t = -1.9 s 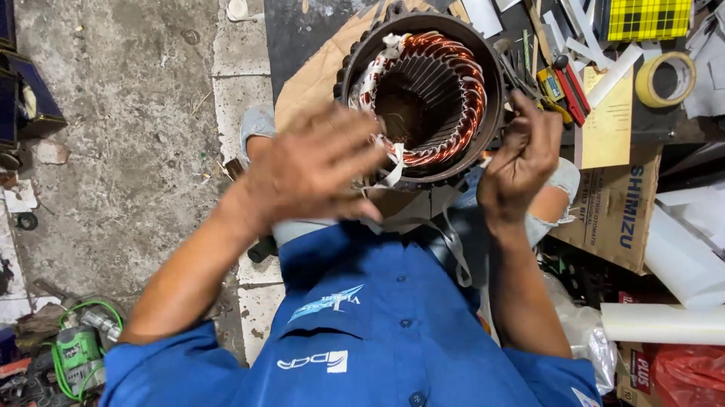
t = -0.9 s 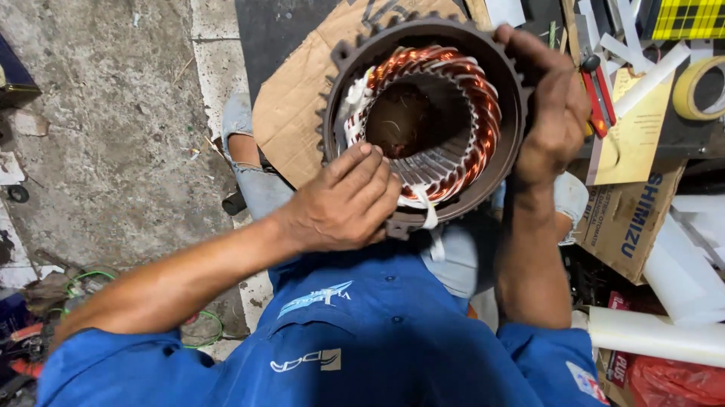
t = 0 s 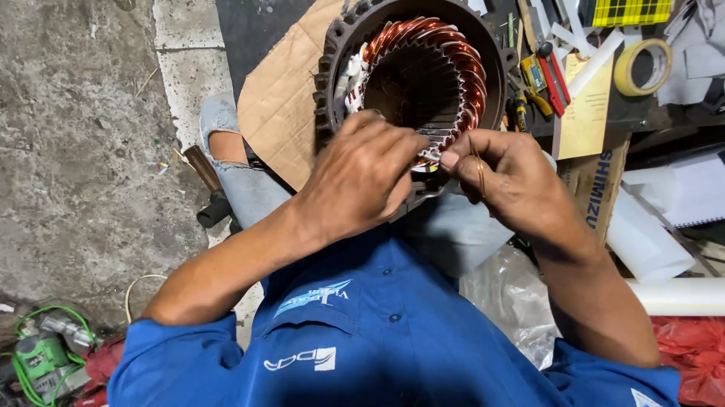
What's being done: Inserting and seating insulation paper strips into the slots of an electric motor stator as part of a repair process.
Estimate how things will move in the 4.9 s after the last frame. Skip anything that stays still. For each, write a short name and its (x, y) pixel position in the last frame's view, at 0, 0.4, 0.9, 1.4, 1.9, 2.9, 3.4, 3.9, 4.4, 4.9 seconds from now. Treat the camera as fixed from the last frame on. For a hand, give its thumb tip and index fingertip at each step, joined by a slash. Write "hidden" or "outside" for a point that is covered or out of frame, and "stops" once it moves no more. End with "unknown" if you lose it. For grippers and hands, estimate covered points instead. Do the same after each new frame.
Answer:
white binding tape strip: (428, 158) (457, 150) (435, 129) (424, 137) (433, 127) (470, 115) (427, 111) (419, 148) (421, 152) (427, 127)
copper wire lacing needle: (479, 170) (565, 138) (492, 159) (574, 204) (588, 247) (569, 192) hidden hidden hidden (436, 181)
left hand: (402, 167)/(420, 140) (426, 160)/(427, 155) (425, 155)/(437, 140) (421, 156)/(432, 149) (424, 153)/(432, 149) (432, 138)/(438, 132) (422, 117)/(421, 122) (414, 106)/(412, 104) (414, 94)/(413, 95) (418, 102)/(414, 109)
right hand: (446, 161)/(449, 178) (466, 194)/(469, 142) (493, 142)/(522, 153) (494, 158)/(486, 192) (509, 159)/(508, 194) (562, 137)/(570, 144) (451, 176)/(429, 170) (441, 170)/(428, 154) (433, 175)/(429, 153) (439, 171)/(435, 166)

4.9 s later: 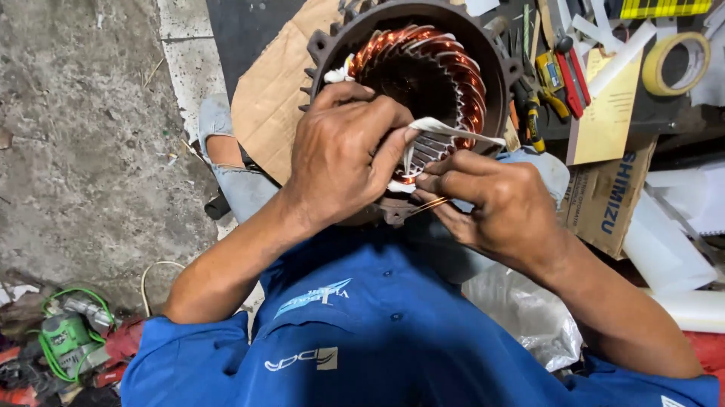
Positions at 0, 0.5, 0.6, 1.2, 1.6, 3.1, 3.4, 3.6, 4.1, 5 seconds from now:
motor stator with copper windings: (410, 104) (410, 97) (404, 108) (395, 139) (395, 140) (401, 126) (401, 118) (403, 120) (403, 120) (385, 92)
white binding tape strip: (433, 125) (434, 133) (430, 142) (479, 137) (445, 136) (428, 253) (413, 247) (407, 257) (406, 221) (398, 194)
copper wire lacing needle: (428, 206) (421, 216) (424, 213) hidden hidden (400, 269) (399, 299) (417, 323) (463, 258) hidden
left hand: (406, 122)/(401, 130) (409, 133)/(403, 135) (405, 140)/(404, 142) (408, 180)/(404, 176) (404, 179)/(405, 175) (393, 196)/(396, 194) (387, 194)/(397, 188) (384, 184)/(391, 185) (382, 191)/(388, 197) (396, 200)/(386, 189)
right hand: (432, 194)/(427, 188) (437, 203)/(423, 185) (422, 198)/(425, 185) (453, 165)/(516, 87) (436, 192)/(425, 122) (414, 259)/(411, 257) (405, 274)/(401, 270) (404, 291)/(402, 288) (479, 226)/(479, 225) (430, 199)/(426, 179)

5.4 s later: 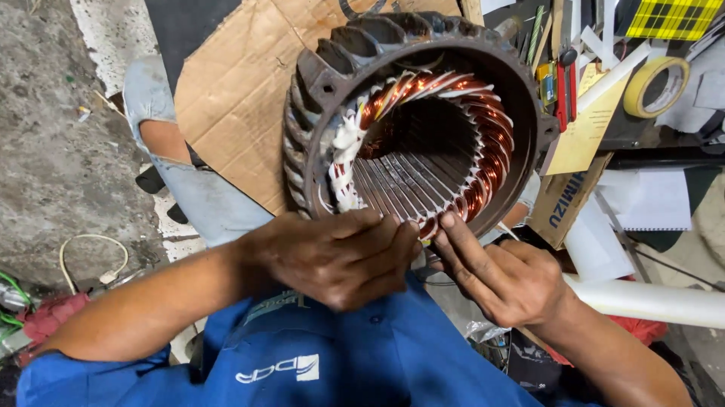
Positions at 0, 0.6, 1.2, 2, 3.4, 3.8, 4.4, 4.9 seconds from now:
motor stator with copper windings: (421, 133) (435, 202) (416, 213) (415, 182) stops
white binding tape strip: (421, 251) (417, 271) (415, 320) (502, 295) (553, 282) (570, 313) outside (552, 372)
copper wire lacing needle: hidden (544, 318) (396, 343) (502, 285) (569, 253) (560, 283) (435, 352) (490, 347)
left hand: (399, 255)/(404, 243) (423, 342)/(419, 269) (394, 313)/(401, 282) (389, 261)/(402, 261) (406, 312)/(403, 280) (413, 324)/(404, 282) (405, 300)/(407, 281) (404, 335)/(409, 285)
right hand: (450, 242)/(443, 231) (491, 302)/(465, 279) (423, 369)/(411, 356) (550, 269)/(532, 272) (604, 246)/(577, 235) (629, 297)/(600, 257) outside (572, 375)/(604, 380)

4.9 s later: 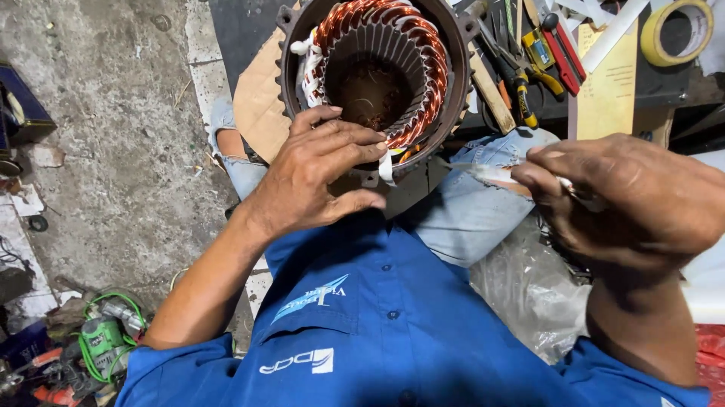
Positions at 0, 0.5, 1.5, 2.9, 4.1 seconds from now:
motor stator with copper windings: (376, 77) (367, 76) (368, 72) (366, 51) (374, 67)
white binding tape strip: (498, 175) (529, 183) (481, 172) (442, 230) (410, 185)
copper wire lacing needle: (436, 162) (413, 173) hidden hidden (372, 118)
left hand: (387, 206)/(382, 156) (382, 192)/(380, 153) (385, 176)/(382, 154) (366, 135)/(375, 136) (381, 180)/(389, 157)
right hand: (520, 175)/(544, 164) (519, 136)/(520, 141) (442, 182)/(458, 174) (397, 205)/(404, 190) (430, 200)/(423, 158)

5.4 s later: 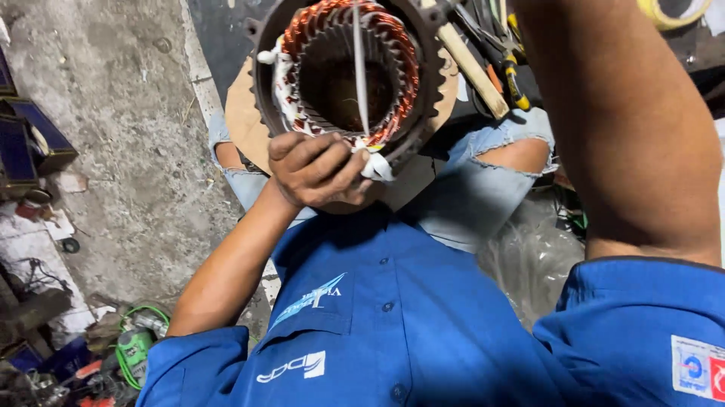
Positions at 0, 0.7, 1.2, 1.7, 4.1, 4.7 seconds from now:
motor stator with copper windings: (347, 72) (356, 82) (355, 83) (331, 79) (338, 78) (329, 79)
white binding tape strip: hidden hidden (383, 161) (374, 121) (368, 71) (367, 88)

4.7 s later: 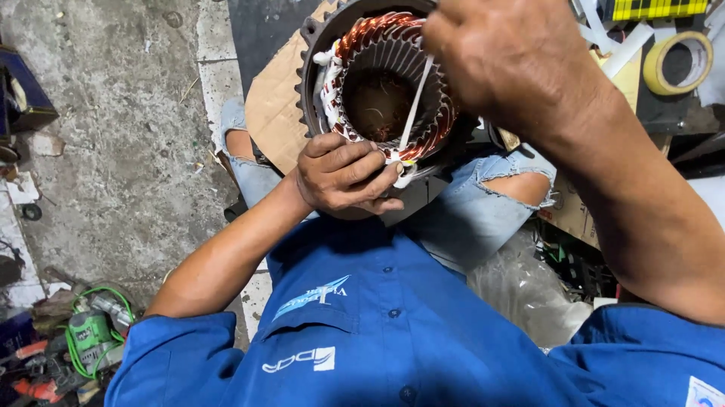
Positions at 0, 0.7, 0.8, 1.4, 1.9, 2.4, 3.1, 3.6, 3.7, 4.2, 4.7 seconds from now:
white binding tape strip: (416, 104) (386, 68) (397, 69) (398, 41) (407, 115) (400, 92) (414, 89) (394, 76) (393, 75) (392, 78) (394, 68)
wooden-handled hammer: (503, 130) (503, 130) (503, 130) (503, 130) (503, 130) (503, 130) (503, 130) (503, 130) (503, 130) (496, 80) (473, 114)
left hand: (403, 198)/(398, 169) (403, 192)/(398, 167) (403, 191)/(400, 165) (386, 175)/(397, 149) (385, 161)/(389, 155) (400, 105)/(398, 111) (435, 53)/(422, 81) outside outside/(384, 6) outside/(380, 7) outside/(388, 2)
right hand: (431, 49)/(452, 54) (399, 84)/(405, 91) (396, 76)/(397, 78) (397, 39)/(400, 50) (402, 28)/(394, 36) (388, 42)/(392, 27) unknown

